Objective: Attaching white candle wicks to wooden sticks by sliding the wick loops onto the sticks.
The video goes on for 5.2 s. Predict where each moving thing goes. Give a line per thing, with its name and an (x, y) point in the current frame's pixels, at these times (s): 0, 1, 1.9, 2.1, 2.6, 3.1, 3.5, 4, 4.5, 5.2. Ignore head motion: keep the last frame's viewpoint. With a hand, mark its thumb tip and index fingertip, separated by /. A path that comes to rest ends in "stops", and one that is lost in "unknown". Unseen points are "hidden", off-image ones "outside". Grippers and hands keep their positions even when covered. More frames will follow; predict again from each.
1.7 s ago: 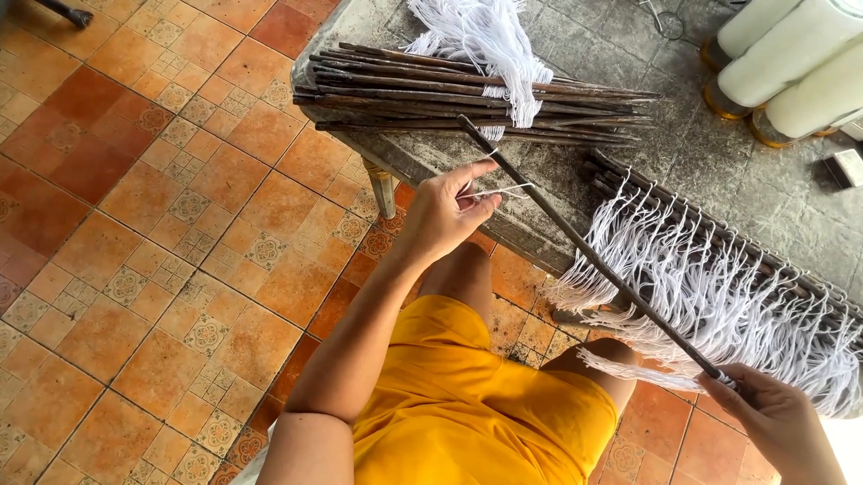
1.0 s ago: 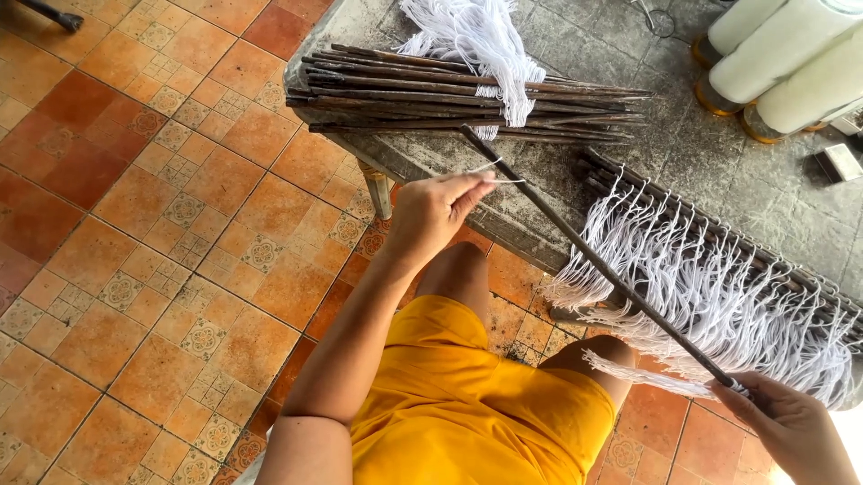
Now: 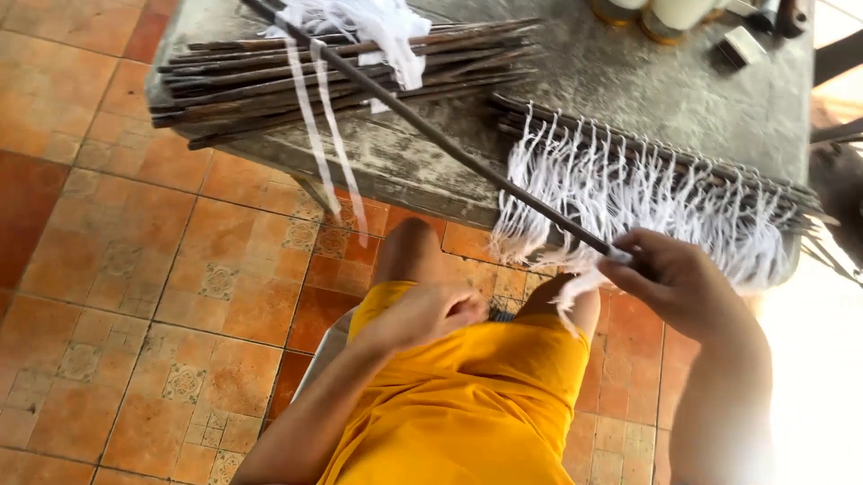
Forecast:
dark wooden stick with white wick loops: (438, 140) (457, 164) (369, 142) (359, 142) (382, 131) (413, 113) (395, 126) (361, 129) (403, 159) (455, 181)
left hand: (481, 312)/(464, 320) (318, 133)/(347, 129) (507, 234)/(512, 244) (492, 231)/(502, 248) (521, 240)/(526, 240) (510, 236)/(505, 213) (514, 242)/(530, 235) (515, 225)/(522, 243) (327, 150)/(349, 155) (347, 163)/(322, 130)
right hand: (605, 274)/(608, 271) (607, 273)/(608, 266) (555, 269)/(550, 251) (556, 268)/(551, 252) (555, 257)/(553, 236) (545, 242)/(550, 231) (548, 246)/(550, 240) (530, 253)/(532, 238) (555, 258)/(554, 249) (596, 274)/(591, 268)

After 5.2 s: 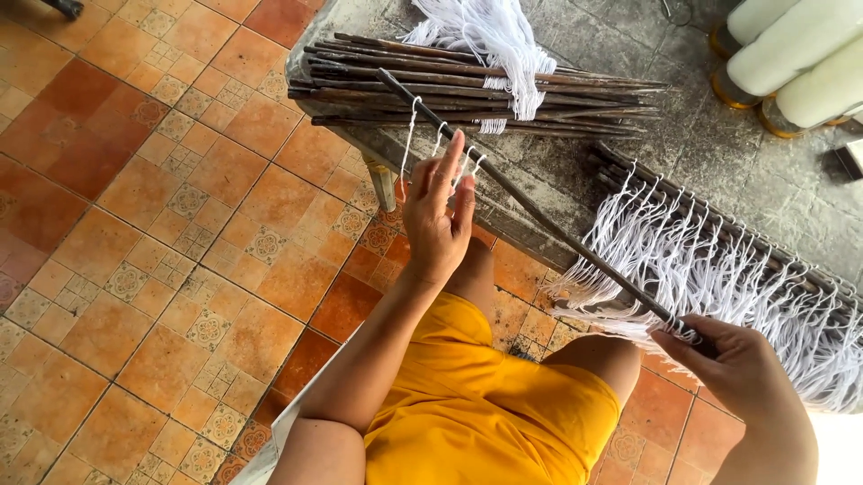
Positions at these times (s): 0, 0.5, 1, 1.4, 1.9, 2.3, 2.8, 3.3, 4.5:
dark wooden stick with white wick loops: (539, 216) (547, 222) (547, 229) (548, 232) (534, 208) (488, 149) (509, 191) (532, 208) (521, 166)
left hand: (465, 176)/(456, 141) (477, 189)/(478, 156) (468, 189)/(459, 156) (456, 189)/(454, 159) (497, 229)/(501, 216) (597, 284)/(608, 277) (490, 193)/(504, 202) (468, 173)/(480, 187) (623, 290)/(633, 277)
right hand: (663, 345)/(657, 337) (673, 352)/(666, 346) (674, 357)/(670, 344) (674, 355)/(668, 342) (659, 347)/(693, 372) (616, 300)/(617, 298) (638, 321)/(634, 319) (669, 333)/(668, 318) (650, 305)/(654, 306)

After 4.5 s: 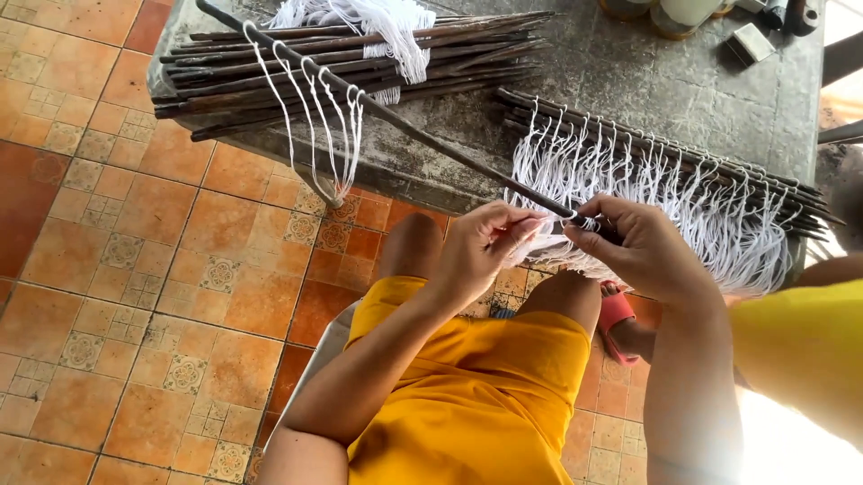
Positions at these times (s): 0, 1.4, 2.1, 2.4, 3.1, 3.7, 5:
dark wooden stick with white wick loops: (411, 131) (365, 125) (397, 144) (408, 151) (417, 156) (382, 143) (396, 152)
left hand: (535, 231)/(543, 216) (490, 205)/(495, 209) (368, 156)/(374, 156) (347, 151)/(350, 144) (351, 151)/(330, 120) (529, 245)/(516, 192) (431, 293)/(426, 280)
right hand: (568, 239)/(573, 238) (525, 232)/(522, 227) (549, 242)/(550, 243) (557, 245)/(555, 241) (561, 246)/(560, 245) (539, 245)/(541, 226) (557, 250)/(560, 240)

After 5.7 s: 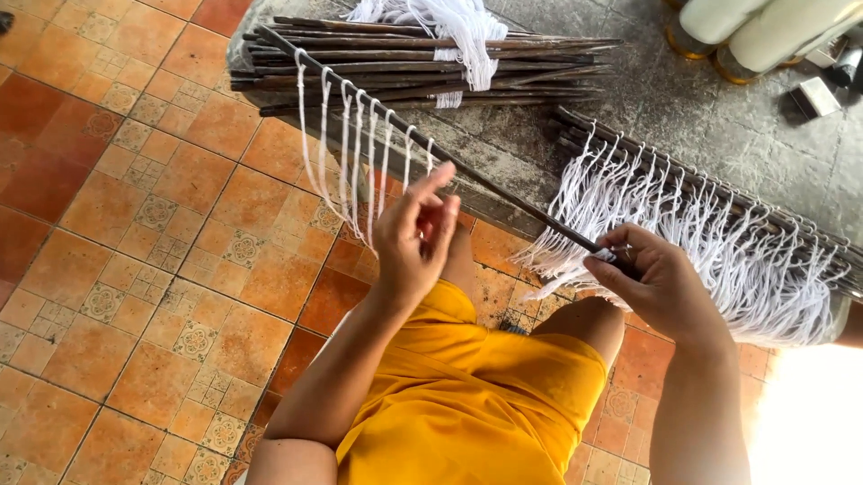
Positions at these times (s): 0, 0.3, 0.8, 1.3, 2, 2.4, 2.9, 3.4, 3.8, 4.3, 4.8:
dark wooden stick with white wick loops: (445, 156) (423, 146) (442, 161) (424, 156) (440, 158) (465, 133) (433, 139) (446, 151) (441, 142) (437, 149) (497, 130)
left hand: (454, 201)/(451, 175) (558, 265)/(565, 257) (428, 177)/(444, 178) (549, 262)/(552, 245) (442, 196)/(457, 190) (459, 258)/(458, 264) (567, 263)/(571, 249) (469, 191)/(488, 199) (546, 240)/(550, 225) (491, 206)/(507, 205) (443, 234)/(452, 228)
right hand: (590, 269)/(594, 260) (573, 266)/(572, 251) (584, 267)/(587, 264) (572, 264)/(571, 258) (580, 270)/(580, 250) (598, 249)/(600, 245) (580, 260)/(578, 246) (587, 263)/(587, 251) (584, 258)/(584, 246) (586, 263)/(585, 252) (623, 245)/(629, 233)

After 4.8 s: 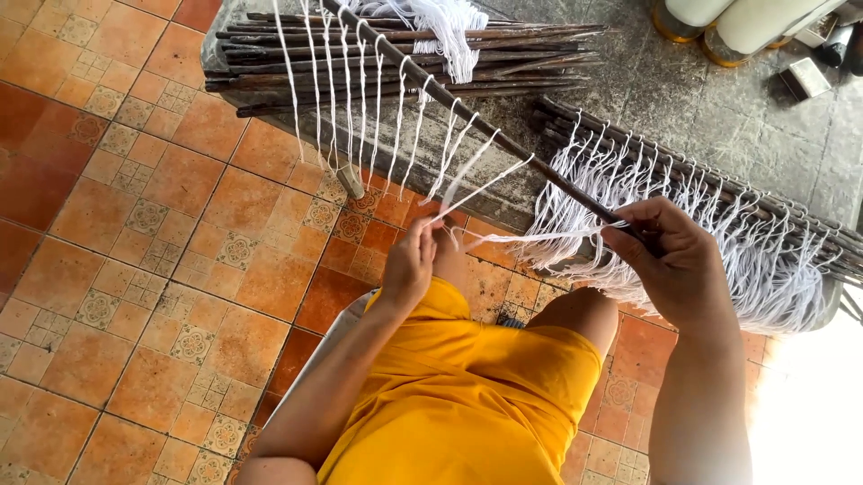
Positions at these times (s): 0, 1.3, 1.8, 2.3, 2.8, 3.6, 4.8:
dark wooden stick with white wick loops: (477, 124) (458, 126) (441, 126) (443, 127) (442, 128) (445, 121) (486, 162)
left hand: (430, 231)/(440, 224) (468, 184)/(448, 143) (540, 237)/(543, 211) (546, 241)/(552, 238) (513, 225)/(512, 226) (534, 241)/(542, 232) (613, 297)/(632, 239)
right hand: (608, 238)/(614, 225) (597, 248)/(606, 239) (591, 248)/(594, 229) (578, 247)/(582, 239) (578, 249)/(581, 241) (630, 226)/(612, 222) (677, 265)/(673, 256)

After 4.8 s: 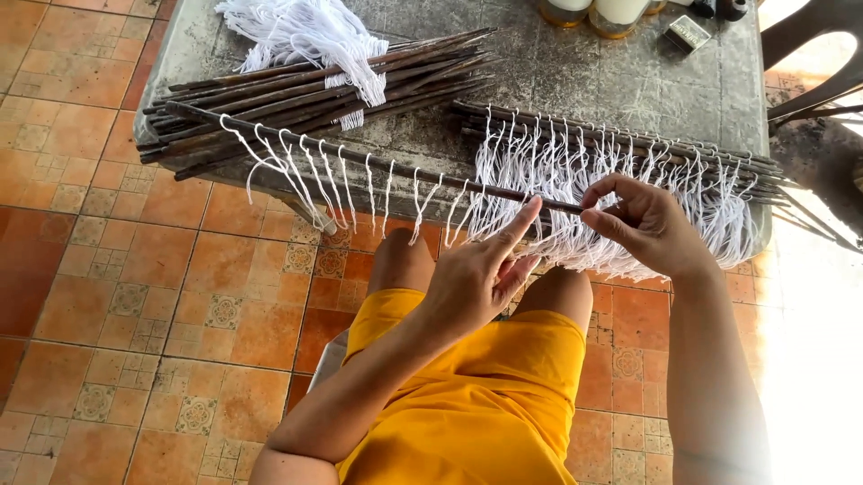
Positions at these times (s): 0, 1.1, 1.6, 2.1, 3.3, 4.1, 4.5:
dark wooden stick with white wick loops: (398, 168) (404, 177) (391, 173) (390, 169) (497, 196) (558, 240) (520, 231)
left hand: (535, 262)/(530, 205) (509, 249)/(496, 201) (543, 264)/(540, 215) (543, 262)/(544, 227) (445, 325)/(443, 322) (481, 224)/(495, 206) (383, 191)/(393, 167)
right hand: (586, 220)/(583, 214) (587, 217)/(579, 214) (582, 218)/(575, 214) (593, 222)/(584, 217) (696, 236)/(686, 240) (723, 272)/(714, 254) (711, 245)/(682, 246)

